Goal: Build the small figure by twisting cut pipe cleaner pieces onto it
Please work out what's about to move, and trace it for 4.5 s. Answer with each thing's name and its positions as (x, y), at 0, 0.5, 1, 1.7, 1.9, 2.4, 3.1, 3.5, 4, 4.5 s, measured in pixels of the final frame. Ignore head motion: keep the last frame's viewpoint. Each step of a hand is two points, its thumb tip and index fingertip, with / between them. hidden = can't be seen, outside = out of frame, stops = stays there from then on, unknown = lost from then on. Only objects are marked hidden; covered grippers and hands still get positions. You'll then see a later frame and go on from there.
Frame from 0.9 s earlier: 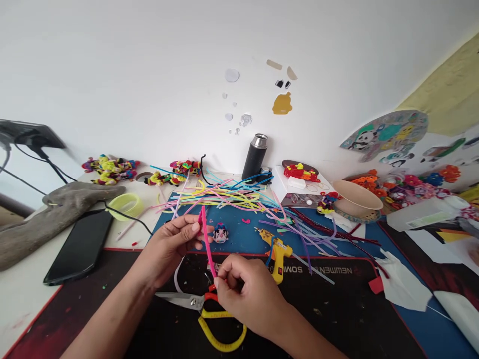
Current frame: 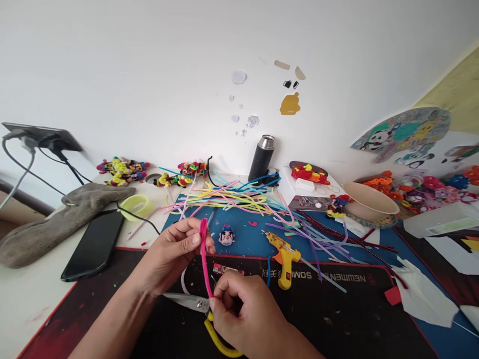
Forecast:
long pink pipe cleaner: (205, 269) (205, 290) (214, 301) (220, 306) (219, 304) (218, 314) (231, 308) (231, 307) (226, 303) (225, 303)
short pink pipe cleaner piece: (204, 231) (208, 229) (221, 236) (229, 241) (230, 240) (227, 261) (222, 243) (226, 239) stops
left hand: (204, 236)/(204, 233) (209, 235)/(206, 229) (223, 245)/(213, 239) (239, 256)/(227, 243) (233, 249)/(227, 239) (234, 251)/(224, 248) (224, 238)/(216, 235) (231, 242)/(224, 236) (231, 244)/(223, 245) (232, 247)/(224, 244)
right hand: (210, 306)/(218, 308) (213, 277)/(213, 276) (214, 240)/(217, 241) (225, 242)/(227, 248) (225, 242)/(227, 249) (225, 254)/(224, 259) (222, 250)/(226, 258) (223, 247)/(228, 256) (221, 248)/(226, 256) (220, 251)/(225, 258)

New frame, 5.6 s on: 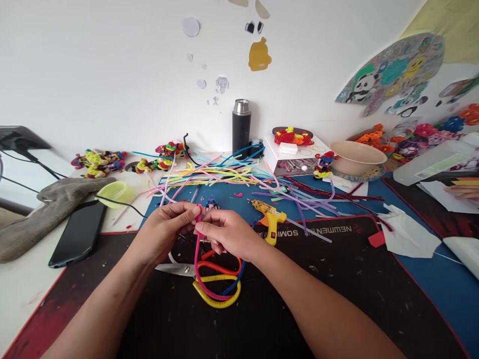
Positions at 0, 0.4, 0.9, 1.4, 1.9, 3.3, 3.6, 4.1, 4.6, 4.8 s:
long pink pipe cleaner: (197, 269) (194, 264) (193, 266) (198, 263) (202, 263) (213, 258) (211, 225) (221, 219) (217, 221) (216, 219)
short pink pipe cleaner piece: (199, 212) (199, 214) (205, 216) (199, 209) (195, 206) (196, 216) (184, 204) (191, 214) (198, 223) (200, 221)
left hand: (207, 214)/(200, 214) (204, 211)/(199, 215) (211, 219)/(204, 227) (207, 212)/(202, 214) (201, 203)/(197, 207) (190, 215)/(202, 218) (177, 203)/(186, 205) (189, 218)/(191, 223) (193, 225)/(202, 229) (196, 223)/(203, 224)
right hand: (186, 226)/(201, 233) (203, 203)/(209, 214) (201, 207)/(211, 215) (204, 205)/(210, 214) (187, 221)/(199, 227) (193, 221)/(206, 229) (184, 232)/(201, 245) (202, 217)/(206, 211) (204, 222)/(202, 225) (206, 219)/(204, 223)

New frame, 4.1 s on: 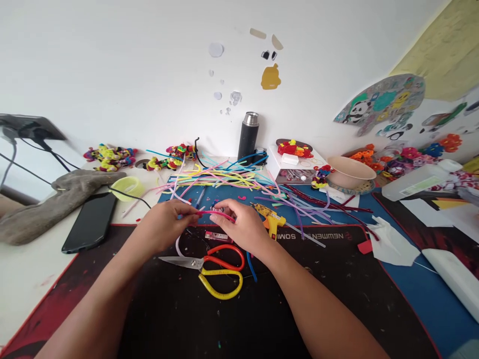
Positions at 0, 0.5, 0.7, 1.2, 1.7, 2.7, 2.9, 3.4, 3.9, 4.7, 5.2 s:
long pink pipe cleaner: (227, 217) (223, 220) (223, 218) (235, 207) (232, 208) (233, 217) (231, 217) (224, 228) (30, 209) (160, 192) (201, 186)
red and yellow scissors: (201, 265) (201, 265) (201, 265) (201, 265) (201, 265) (201, 265) (201, 265) (201, 265) (202, 265) (220, 249) (216, 250)
short pink pipe cleaner piece: (201, 211) (205, 220) (207, 218) (209, 205) (206, 205) (205, 207) (203, 207) (186, 202) (125, 180) (155, 179) (169, 178)
left hand: (199, 215)/(200, 220) (201, 222)/(207, 226) (205, 220)/(210, 222) (221, 212)/(217, 210) (215, 207)/(215, 203) (209, 203)/(201, 218) (205, 203)/(198, 216) (187, 200)/(184, 207) (129, 172)/(132, 192) unknown
right hand: (210, 215)/(213, 209) (211, 220)/(209, 223) (214, 217)/(211, 221) (220, 204)/(221, 210) (219, 206)/(220, 213) (214, 208)/(212, 217) (214, 209)/(211, 217) (212, 218)/(209, 230) (213, 283)/(213, 260) (226, 270)/(223, 251) (223, 279)/(212, 265)

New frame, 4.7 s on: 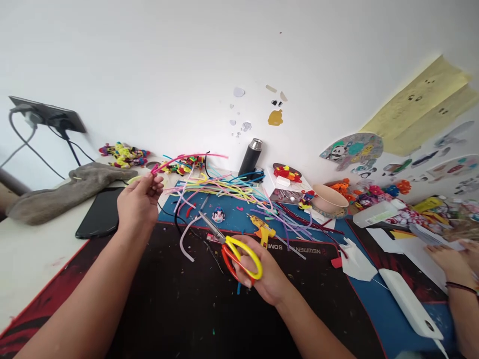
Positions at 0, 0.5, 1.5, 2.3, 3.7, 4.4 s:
long pink pipe cleaner: (183, 193) (213, 193) (221, 196) (229, 210) (232, 214) (220, 204)
red and yellow scissors: (227, 244) (223, 246) (213, 232) (217, 225) (217, 226) (215, 228)
short pink pipe cleaner piece: (179, 182) (189, 183) (193, 188) (206, 200) (210, 205) (201, 195)
right hand: (234, 259)/(227, 248) (230, 266)/(217, 259) (218, 228)/(196, 232) (214, 218)/(206, 228) (209, 221)/(209, 231) (203, 229)/(207, 235)

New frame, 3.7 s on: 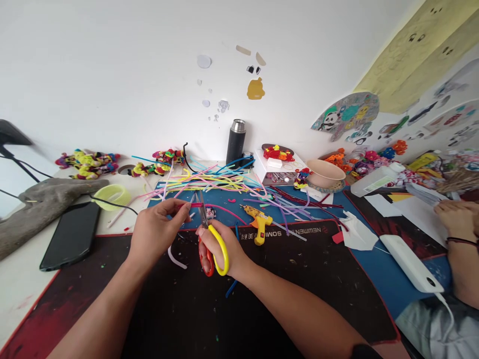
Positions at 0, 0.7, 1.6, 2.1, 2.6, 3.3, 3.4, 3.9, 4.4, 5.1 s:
long pink pipe cleaner: (223, 209) (208, 200) stops
red and yellow scissors: (206, 228) (204, 230) (170, 283) stops
short pink pipe cleaner piece: (194, 205) (182, 197) (168, 190) (172, 191) (186, 200) (203, 214) (200, 209) (180, 207) hidden hidden
short pink pipe cleaner piece: hidden hidden hidden (207, 205) (197, 201) (210, 214) (206, 215) (203, 215) (206, 216) (208, 217)
left hand: (189, 205)/(188, 214) (177, 197)/(177, 204) (159, 190)/(162, 195) (164, 191)/(166, 199) (183, 198)/(181, 212) (209, 211)/(203, 220) (201, 207)/(197, 216) (179, 198)/(176, 192) (206, 214)/(198, 218) (205, 216)/(205, 219)
right hand: (192, 226)/(198, 234) (189, 235)/(196, 239) (204, 226)/(208, 224) (220, 213)/(219, 213) (201, 201)/(200, 202) (208, 217)/(210, 223) stops

